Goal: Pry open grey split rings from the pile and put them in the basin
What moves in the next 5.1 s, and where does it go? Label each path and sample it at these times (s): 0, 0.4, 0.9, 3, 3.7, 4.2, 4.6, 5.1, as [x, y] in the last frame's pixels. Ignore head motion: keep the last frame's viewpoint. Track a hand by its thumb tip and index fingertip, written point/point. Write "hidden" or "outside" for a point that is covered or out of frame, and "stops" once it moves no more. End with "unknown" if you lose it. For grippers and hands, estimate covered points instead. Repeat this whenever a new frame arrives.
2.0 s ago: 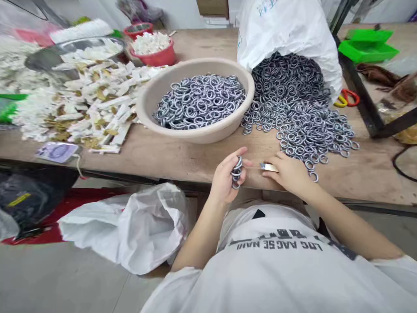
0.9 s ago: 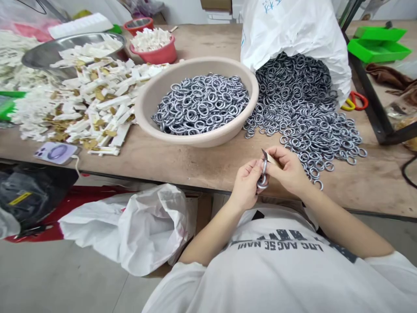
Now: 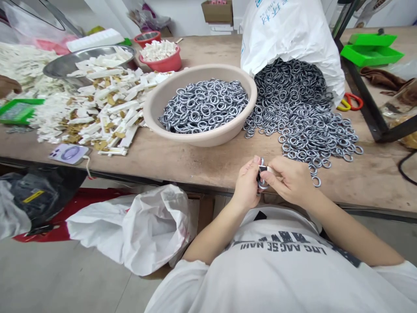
small knife with cream handle: [268, 170] hidden hidden hidden [260, 149] [292, 140] [293, 141] [293, 150]
bunch of grey split rings: [261, 178] [272, 188] hidden hidden hidden hidden hidden hidden
left hand: [261, 155]/[259, 171] [272, 164]/[269, 181] [215, 86]/[209, 97] [286, 109]/[270, 108] [253, 121]/[240, 125] [272, 148]/[273, 139] [267, 149]/[265, 149] [281, 149]/[277, 154]
right hand: [264, 176]/[276, 178] [281, 144]/[290, 157] [284, 128]/[287, 139] [329, 108]/[325, 109] [258, 153]/[259, 143] [284, 142]/[286, 144] [286, 144]/[285, 146] [282, 150]/[278, 147]

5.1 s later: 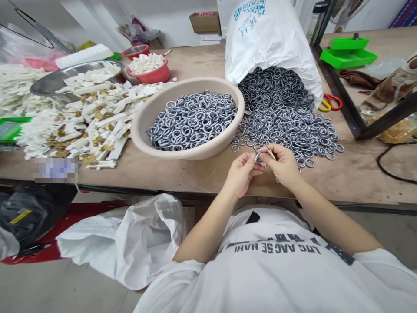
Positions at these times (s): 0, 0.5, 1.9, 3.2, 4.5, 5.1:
small knife with cream handle: [271, 154] [269, 169] [267, 165] [260, 172] [249, 178] [257, 149]
bunch of grey split rings: [258, 158] [256, 167] [254, 171] [254, 176] [244, 180] [234, 178]
left hand: [258, 154]/[257, 159] [256, 159]/[255, 169] [255, 163]/[254, 165] [253, 162]/[253, 180] [243, 167]/[244, 186] [235, 164]/[242, 162]
right hand: [260, 155]/[258, 152] [257, 172]/[253, 160] [257, 168]/[260, 169] [257, 178]/[268, 182] [244, 185]/[259, 187] [257, 151]/[262, 148]

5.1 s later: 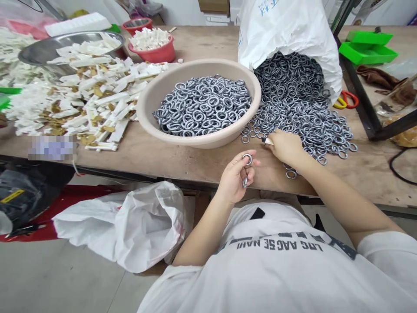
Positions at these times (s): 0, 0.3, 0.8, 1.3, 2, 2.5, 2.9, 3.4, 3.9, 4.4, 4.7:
small knife with cream handle: [268, 141] [284, 132] [284, 138] [288, 138] [277, 156] [284, 158] [278, 165] [287, 158] [286, 155] [277, 164] [288, 155]
bunch of grey split rings: [246, 169] [250, 167] [274, 146] [273, 149] [269, 163] [263, 160] [257, 158] [267, 160] [269, 171] [270, 178] [269, 171]
left hand: [249, 155]/[255, 153] [252, 142]/[254, 152] [273, 140]/[273, 151] [274, 144]/[273, 155] [273, 153]/[269, 169] [261, 148]/[266, 161] [251, 146]/[262, 157] [257, 151]/[263, 151] [267, 156]/[269, 169] [274, 166]/[270, 180] [267, 158]/[270, 169]
right hand: [268, 144]/[273, 141] [277, 133]/[281, 137] [276, 136]/[274, 141] [279, 141]/[272, 140] [276, 157]/[283, 164] [269, 161]/[268, 156] [262, 168]/[266, 163] [273, 161]/[274, 162] [278, 161]/[279, 165] [274, 164]/[284, 172] [277, 159]/[281, 163]

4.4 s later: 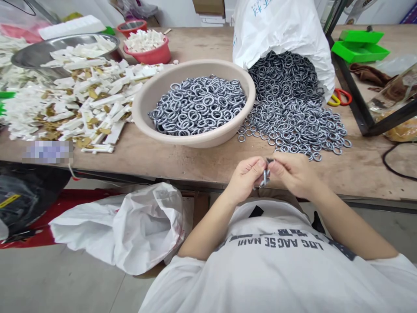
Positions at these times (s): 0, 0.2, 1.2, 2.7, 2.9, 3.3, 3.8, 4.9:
small knife with cream handle: [271, 161] [282, 152] [282, 157] [267, 148] [270, 151] [270, 155] hidden [271, 157]
bunch of grey split rings: [265, 175] [264, 169] [260, 167] [256, 161] [257, 166] [261, 167] [268, 175] [257, 165]
left hand: [268, 163]/[265, 177] [261, 155]/[264, 167] [257, 154]/[263, 163] [255, 153]/[257, 161] [258, 152]/[259, 165] [264, 154]/[263, 168] [269, 164]/[264, 177] [260, 150]/[260, 161]
right hand: [268, 161]/[279, 169] [271, 156]/[275, 160] [270, 164]/[274, 160] [259, 151]/[267, 157] [259, 155]/[263, 156] [269, 157]/[274, 164] [272, 140]/[277, 151] [259, 165]/[265, 159]

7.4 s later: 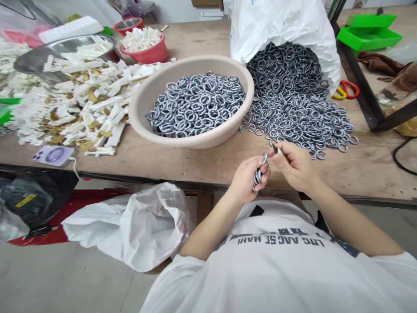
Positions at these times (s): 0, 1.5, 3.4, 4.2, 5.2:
small knife with cream handle: [277, 150] [253, 138] [260, 131] [272, 147] [265, 119]
bunch of grey split rings: [259, 172] [227, 171] hidden hidden hidden
left hand: [266, 157]/[263, 170] [223, 154]/[235, 160] [207, 78]/[199, 81] [254, 146]/[255, 161] [191, 100]/[189, 87]
right hand: [270, 157]/[268, 157] [251, 141]/[255, 141] [257, 134]/[263, 131] [265, 156]/[266, 156] [264, 119]/[266, 121]

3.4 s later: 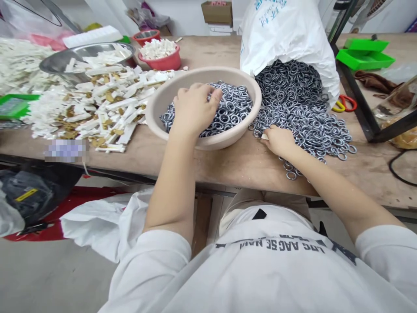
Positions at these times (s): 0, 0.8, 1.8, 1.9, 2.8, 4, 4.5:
small knife with cream handle: [265, 136] [277, 150] [270, 125] hidden hidden [279, 155] [274, 165]
left hand: [223, 87]/[214, 89] [261, 148]/[261, 163] [207, 105]/[205, 93] [230, 115]/[231, 101] [264, 142]/[259, 134] [270, 162]/[267, 168] [258, 156]/[260, 166]
right hand: [262, 139]/[267, 136] [271, 158]/[271, 159] [270, 125]/[271, 127] [266, 118]/[265, 119] [282, 127]/[267, 124] [267, 156]/[269, 160] [262, 169]/[263, 165]

